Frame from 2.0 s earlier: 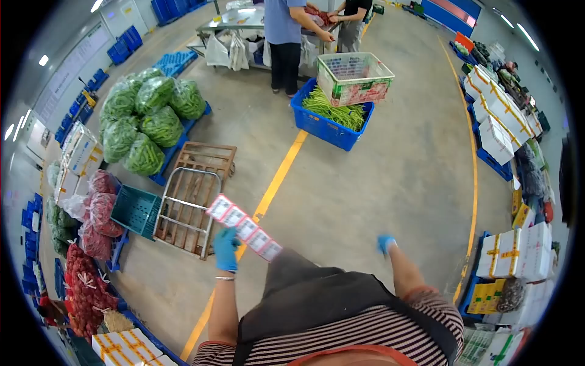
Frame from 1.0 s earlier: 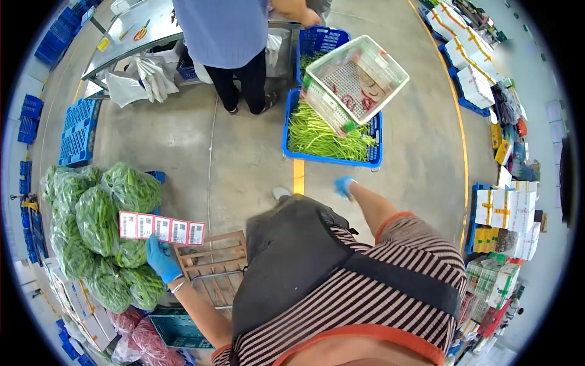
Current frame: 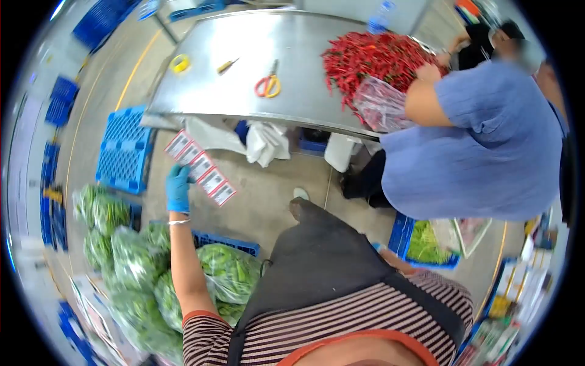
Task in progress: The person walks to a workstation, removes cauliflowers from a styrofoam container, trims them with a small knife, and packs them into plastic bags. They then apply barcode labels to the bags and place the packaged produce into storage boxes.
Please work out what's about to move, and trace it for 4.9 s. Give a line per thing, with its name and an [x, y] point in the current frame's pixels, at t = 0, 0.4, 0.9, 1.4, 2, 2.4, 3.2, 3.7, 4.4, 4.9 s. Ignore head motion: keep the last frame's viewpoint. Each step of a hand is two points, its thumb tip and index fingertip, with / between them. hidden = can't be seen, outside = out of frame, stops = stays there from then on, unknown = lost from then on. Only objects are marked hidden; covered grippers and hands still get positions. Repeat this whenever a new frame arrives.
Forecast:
strip of red-edged barcode labels: [201, 167] [178, 111] [183, 89] [183, 89] hidden hidden hidden hidden hidden hidden
small curved knife: hidden [348, 212] hidden hidden [315, 332] [351, 362] outside outside outside outside
left hand: [187, 164]/[189, 166] [168, 105]/[169, 107] [174, 80]/[173, 80] [294, 186]/[305, 188] [370, 266]/[372, 264] [421, 301]/[420, 298] [444, 325]/[444, 321] outside outside outside
right hand: [364, 247]/[364, 249] [341, 190]/[339, 196] [280, 244]/[277, 246] [295, 262]/[292, 261] [316, 326]/[313, 322] [347, 347]/[345, 344] outside outside outside outside

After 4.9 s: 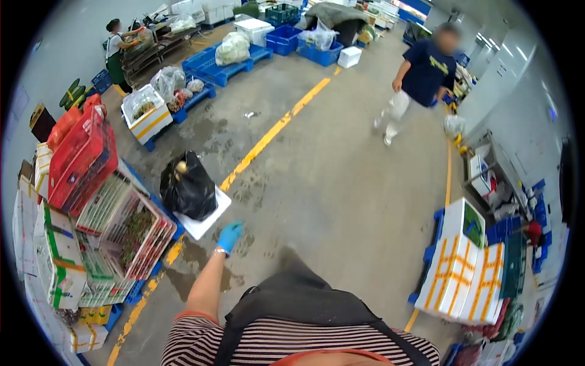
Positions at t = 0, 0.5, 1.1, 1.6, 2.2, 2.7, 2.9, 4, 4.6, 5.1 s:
small curved knife: [327, 250] [314, 128] [265, 65] [244, 40] [233, 27] [227, 19] [219, 14] [219, 0] outside outside
left hand: [240, 231]/[242, 229] [216, 224]/[214, 227] [230, 70]/[230, 73] [203, 91]/[202, 94] [199, 36]/[200, 37] [184, 38]/[185, 38] [183, 39]/[182, 41] [197, 8]/[197, 9] outside outside
right hand: [350, 305]/[350, 309] [309, 128]/[309, 134] [309, 108]/[309, 110] [241, 41]/[242, 44] [242, 39]/[242, 41] [223, 19]/[224, 22] [216, 15]/[216, 17] [217, 1]/[217, 2] outside outside

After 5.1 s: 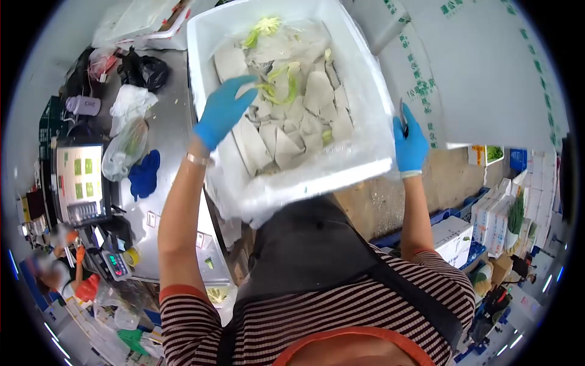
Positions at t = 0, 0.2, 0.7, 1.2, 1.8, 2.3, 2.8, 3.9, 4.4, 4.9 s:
small curved knife: [404, 124] [400, 118] [403, 113] [403, 116] [403, 117] [419, 93] [305, 122] hidden hidden [159, 276]
cauliflower in foam net: [265, 29] [265, 29] [265, 29] [265, 29] [263, 40] [275, 43] [228, 108] [202, 305] [220, 298] [220, 298]
clear plastic bag of cauliflowers: [219, 300] [219, 300] [219, 300] [219, 300] [219, 300] [219, 300] [219, 300] [207, 316] [208, 318] [213, 310]
piece of grey packing paper: [288, 46] [288, 46] [277, 70] [224, 11] [223, 16] stops
left hand: [251, 93]/[251, 77] [264, 39]/[252, 24] [291, 111]/[294, 109] [237, 24]/[223, 11] [262, 49]/[250, 48] [240, 65]/[255, 46] [240, 153]/[225, 120] [219, 347]/[215, 345] [222, 348]/[220, 347] [234, 338]/[238, 338]
right hand: [402, 125]/[408, 110] [397, 118]/[400, 101] [400, 115]/[397, 95] [399, 111]/[398, 98] [398, 112]/[397, 103] [409, 88]/[413, 73] [260, 102]/[257, 95] [189, 325]/[192, 317] [222, 332]/[220, 326] [162, 284]/[158, 274]

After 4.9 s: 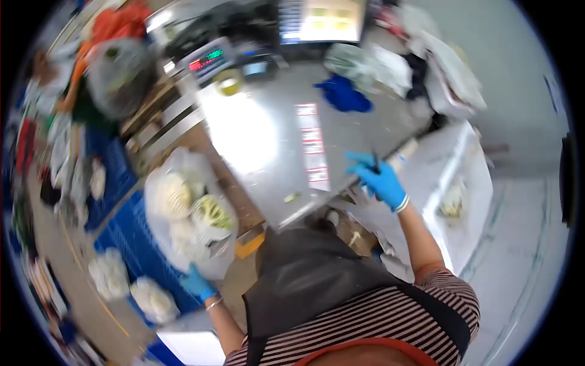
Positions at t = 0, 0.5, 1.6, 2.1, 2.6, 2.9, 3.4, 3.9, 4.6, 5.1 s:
small curved knife: [376, 167] hidden hidden hidden hidden hidden hidden [356, 266] [479, 233] [494, 241]
cauliflower in foam net: [473, 184] [473, 184] [486, 211] [483, 211] [392, 191] [329, 210] [347, 240] [325, 249] [436, 200] [460, 186]
cauliflower floret: hidden hidden hidden hidden hidden hidden hidden [336, 266] [448, 247] [466, 258]
left hand: [190, 263]/[188, 268] [407, 191]/[407, 178] [472, 219]/[476, 205] [475, 226]/[472, 194] [385, 228]/[381, 201] [310, 240]/[307, 236] [319, 243]/[321, 222] [304, 237]/[314, 227] [428, 192]/[442, 191] [464, 167]/[466, 163]
right hand: [360, 171]/[353, 158] [482, 196]/[480, 192] [496, 216]/[495, 204] unknown

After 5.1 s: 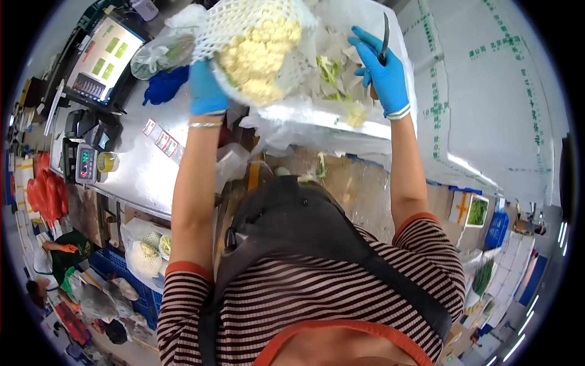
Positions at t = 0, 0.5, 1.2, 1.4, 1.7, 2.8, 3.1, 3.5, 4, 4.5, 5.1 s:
small curved knife: [383, 53] [233, 181] [206, 150] [231, 148] [223, 198] [234, 216] [246, 182] [248, 175] [228, 174] [181, 237] [156, 277]
cauliflower in foam net: [259, 50] [222, 201] [226, 204] [226, 203] [231, 200] [235, 201] [236, 199] [244, 202] [230, 203] [199, 221] [146, 256]
clear plastic bag of cauliflowers: [146, 252] [146, 252] [146, 252] [146, 252] [146, 252] [146, 252] [146, 252] [146, 252] [146, 252] [146, 252] [140, 279]
left hand: [204, 46]/[223, 33] [187, 189]/[191, 172] [187, 191]/[195, 187] [193, 187]/[200, 182] [201, 178]/[210, 173] [207, 179]/[216, 177] [205, 184]/[212, 179] [222, 202]/[224, 193] [215, 205]/[228, 197] [166, 269]/[162, 264] [160, 298]/[163, 296]
right hand: [357, 51]/[356, 32] [228, 195]/[221, 173] [206, 165]/[215, 166] [231, 158]/[239, 150] [230, 198]/[239, 200] [242, 214]/[250, 210] [241, 182]/[242, 183] [246, 186]/[241, 174] [228, 195]/[225, 186] [190, 209]/[191, 213] [158, 283]/[163, 279]

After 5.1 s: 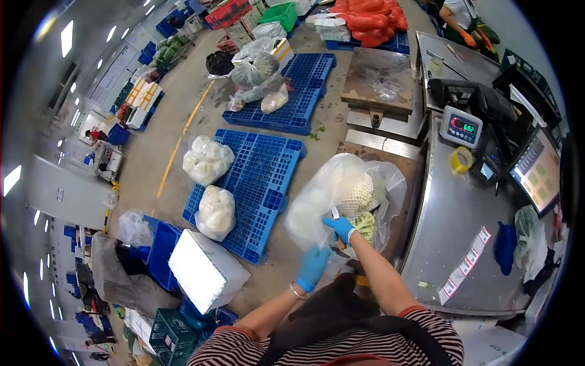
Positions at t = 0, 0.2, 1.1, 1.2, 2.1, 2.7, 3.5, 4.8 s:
small curved knife: [335, 216] [366, 217] hidden hidden hidden hidden hidden [196, 317]
green plastic bottle: hidden hidden hidden hidden hidden [474, 363] outside outside
clear plastic bag of cauliflowers: [343, 203] [339, 206] [396, 252] [396, 252] hidden hidden hidden hidden
large sheet of grey packing paper: hidden hidden hidden hidden [478, 349] outside outside hidden
left hand: [327, 250]/[327, 252] [331, 239]/[333, 241] [406, 293]/[404, 278] [451, 321]/[459, 309] [478, 362]/[491, 348] outside unknown
right hand: [329, 220]/[330, 224] [355, 223]/[354, 224] unknown

